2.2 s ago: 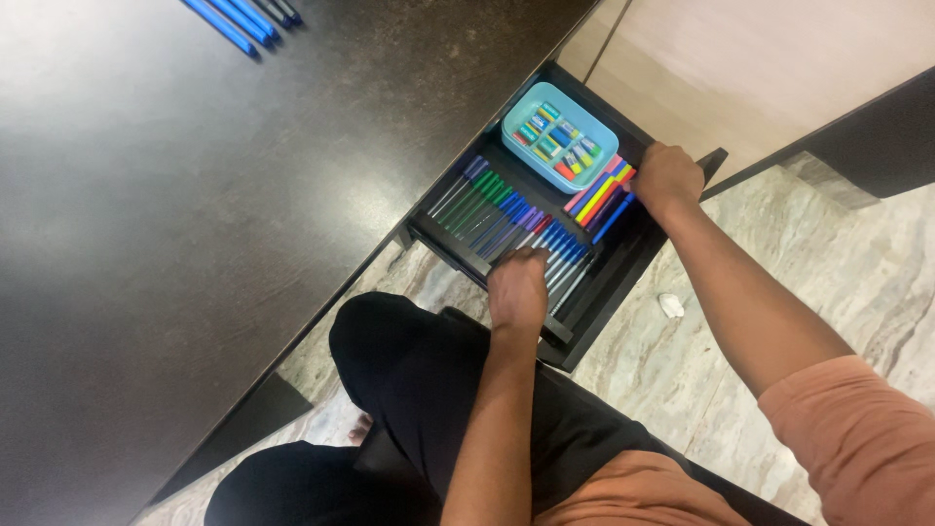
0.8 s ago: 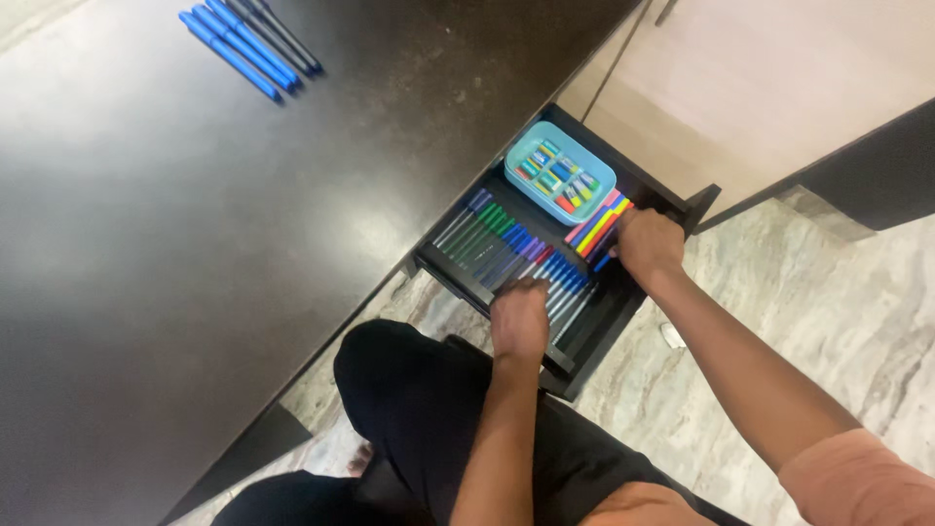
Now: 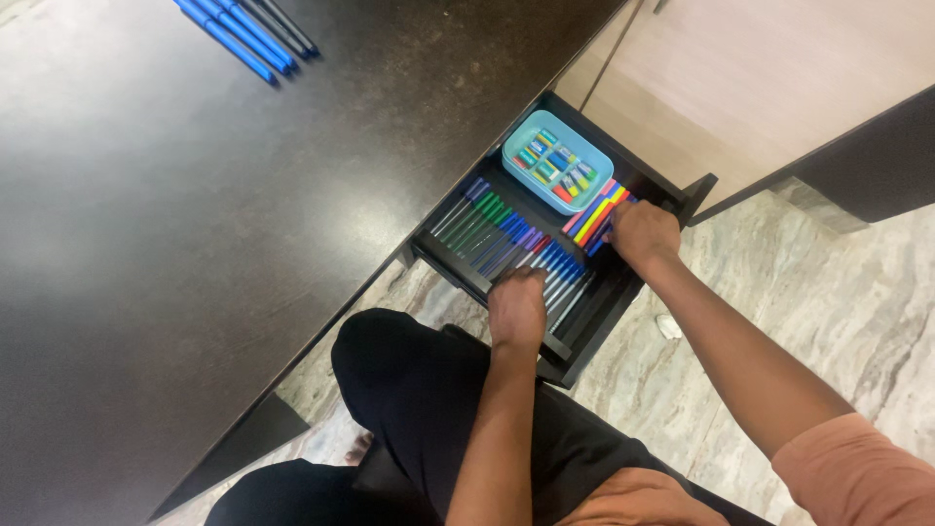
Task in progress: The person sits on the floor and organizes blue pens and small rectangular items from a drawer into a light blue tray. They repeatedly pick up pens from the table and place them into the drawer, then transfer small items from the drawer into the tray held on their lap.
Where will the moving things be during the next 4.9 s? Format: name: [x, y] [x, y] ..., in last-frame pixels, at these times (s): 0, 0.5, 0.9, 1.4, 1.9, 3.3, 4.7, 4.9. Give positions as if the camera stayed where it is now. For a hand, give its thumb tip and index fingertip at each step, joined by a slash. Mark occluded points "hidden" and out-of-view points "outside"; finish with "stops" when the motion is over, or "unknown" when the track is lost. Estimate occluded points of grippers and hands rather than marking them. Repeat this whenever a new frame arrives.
blue marker pen: [605, 238] [606, 242] [604, 243] [602, 242] [603, 240] hidden [622, 220] [622, 220]
left hand: [532, 289]/[543, 277] [533, 286]/[542, 276] [530, 286]/[540, 274] [530, 286]/[541, 276] [532, 284]/[541, 278] [264, 148]/[248, 145] stops
right hand: [606, 236]/[623, 226] [623, 233]/[622, 235] [621, 231]/[619, 233] [621, 231]/[618, 233] [621, 229]/[617, 230] [595, 232]/[600, 229] [562, 218]/[569, 194] [567, 214]/[570, 197]

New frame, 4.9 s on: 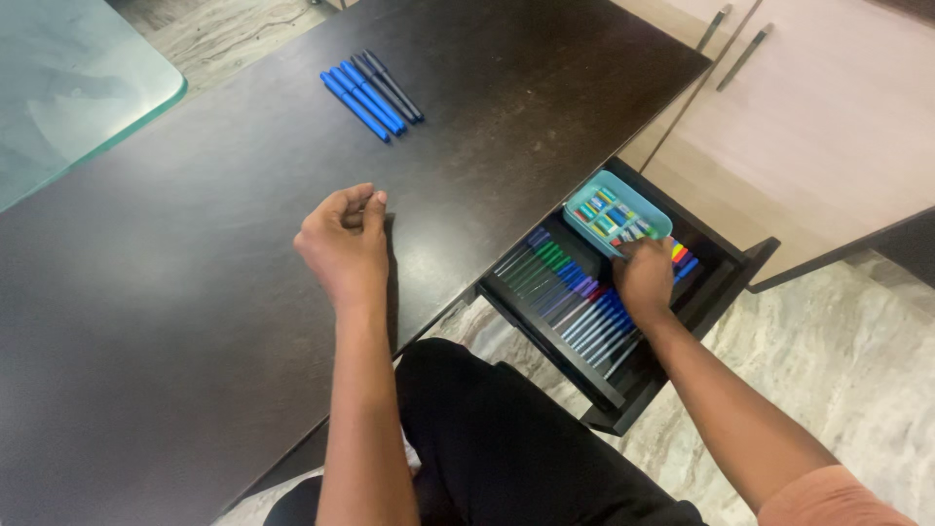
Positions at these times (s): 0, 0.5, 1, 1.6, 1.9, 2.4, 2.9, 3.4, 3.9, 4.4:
light blue plastic tray: [618, 215] [617, 216] [622, 223] [562, 277] [520, 362] [493, 405] [496, 401] [509, 392] stops
red and white eraser: [580, 216] [580, 216] [580, 216] [580, 216] [580, 216] [580, 216] [580, 216] [462, 446] [484, 380] [567, 216]
left hand: [377, 193]/[368, 187] [377, 193]/[368, 187] [376, 198]/[367, 192] [484, 314]/[482, 304] [449, 391]/[432, 375] [432, 416]/[424, 393] [440, 416]/[427, 390] [447, 408]/[434, 382] stops
right hand: [614, 261]/[617, 246] [619, 259]/[619, 253] [634, 273]/[637, 264] [597, 333]/[596, 320] [571, 410]/[567, 398] [535, 472]/[536, 449] [464, 463]/[457, 451] [470, 448]/[457, 445] [480, 386]/[475, 370] [564, 216]/[567, 211]

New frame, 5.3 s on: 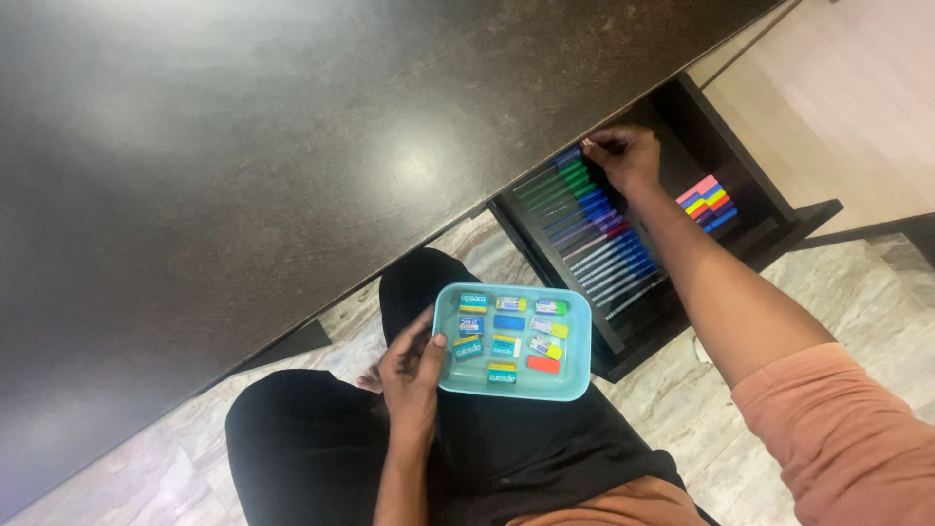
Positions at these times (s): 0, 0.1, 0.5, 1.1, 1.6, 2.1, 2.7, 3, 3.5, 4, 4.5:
light blue plastic tray: [511, 340] [511, 341] [512, 338] [511, 340] [513, 340] [516, 341] [493, 317] [497, 315] [498, 315] [491, 313] [490, 310]
teal and yellow eraser: [467, 348] [467, 348] [467, 348] [467, 348] [467, 348] [470, 352] [483, 332] [514, 311] [626, 163] [615, 143] [609, 134]
left hand: [441, 337]/[434, 313] [441, 338]/[434, 312] [443, 337]/[435, 311] [444, 337]/[437, 308] [447, 341]/[438, 310] [449, 343]/[441, 314] [426, 328]/[418, 304] [428, 325]/[421, 300] [430, 321]/[423, 298] [425, 322]/[416, 298] [425, 320]/[414, 298]
right hand: [587, 147]/[589, 139] [586, 145]/[588, 137] [596, 143]/[603, 134] [510, 299]/[510, 292] [469, 378]/[455, 354] [471, 381]/[459, 359] [470, 364]/[463, 333] [504, 331]/[512, 305] [626, 176]/[633, 167] [613, 152]/[622, 141] [614, 148]/[618, 134]

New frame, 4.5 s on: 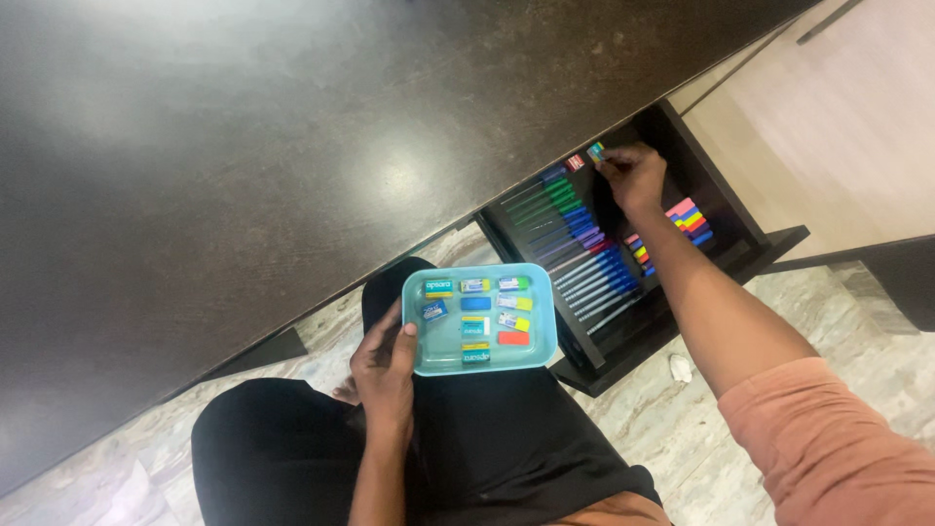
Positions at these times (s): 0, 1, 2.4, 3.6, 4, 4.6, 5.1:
blue and white eraser: [434, 310] [434, 310] [431, 317] [529, 254] [624, 175] [617, 165] [605, 149]
right hand: [601, 166]/[606, 153] [597, 171]/[600, 154] [447, 331]/[427, 317] [531, 265]/[529, 248] [625, 179]/[632, 173] [620, 173]/[626, 159] [613, 154]/[615, 146]

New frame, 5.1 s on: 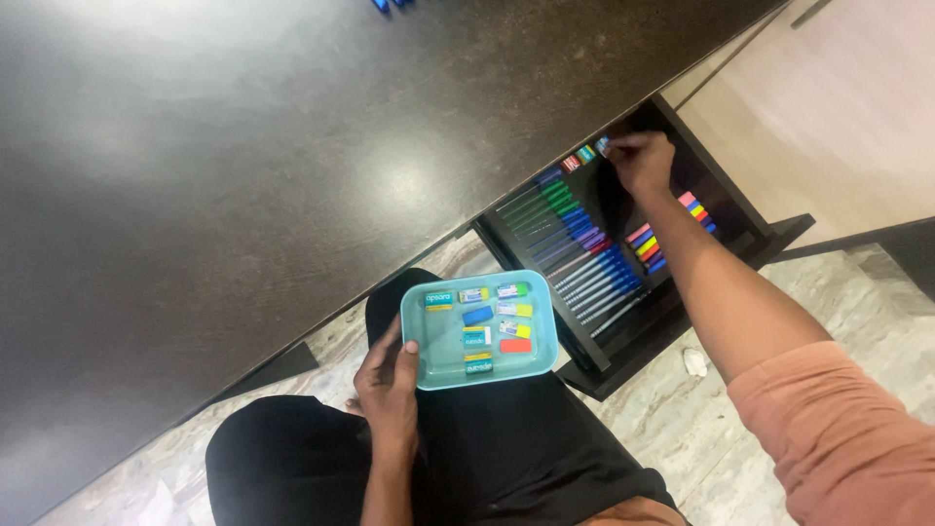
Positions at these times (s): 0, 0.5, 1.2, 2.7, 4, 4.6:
teal and yellow eraser: [438, 301] [438, 301] [438, 301] [438, 310] [528, 245] [629, 173]
right hand: [612, 151]/[613, 142] [604, 143]/[605, 134] [608, 144]/[609, 135] [445, 343]/[414, 311] [530, 264]/[528, 242] [632, 182]/[638, 173]

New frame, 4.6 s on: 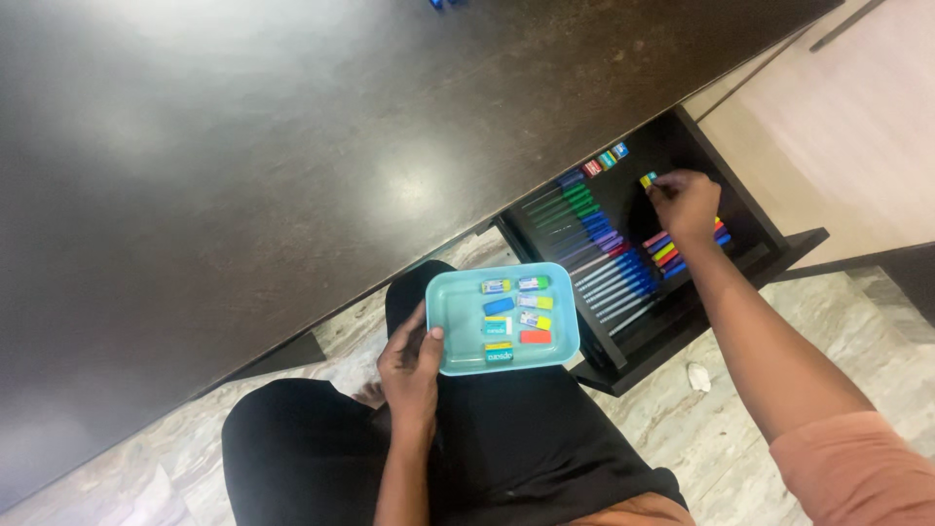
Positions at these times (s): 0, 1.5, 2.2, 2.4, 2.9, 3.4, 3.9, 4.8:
teal and yellow eraser: [649, 181] [632, 146] stops
teal and yellow eraser: [497, 326] [497, 326] [497, 326] [497, 326] [497, 326] [500, 328] [501, 329] [599, 255]
right hand: [651, 190]/[658, 181] [634, 151]/[630, 141] [663, 144]/[663, 130] [659, 157]/[662, 148] [511, 348]/[503, 328] [504, 352]/[497, 331] [506, 349]/[495, 328] [593, 283]/[590, 241]

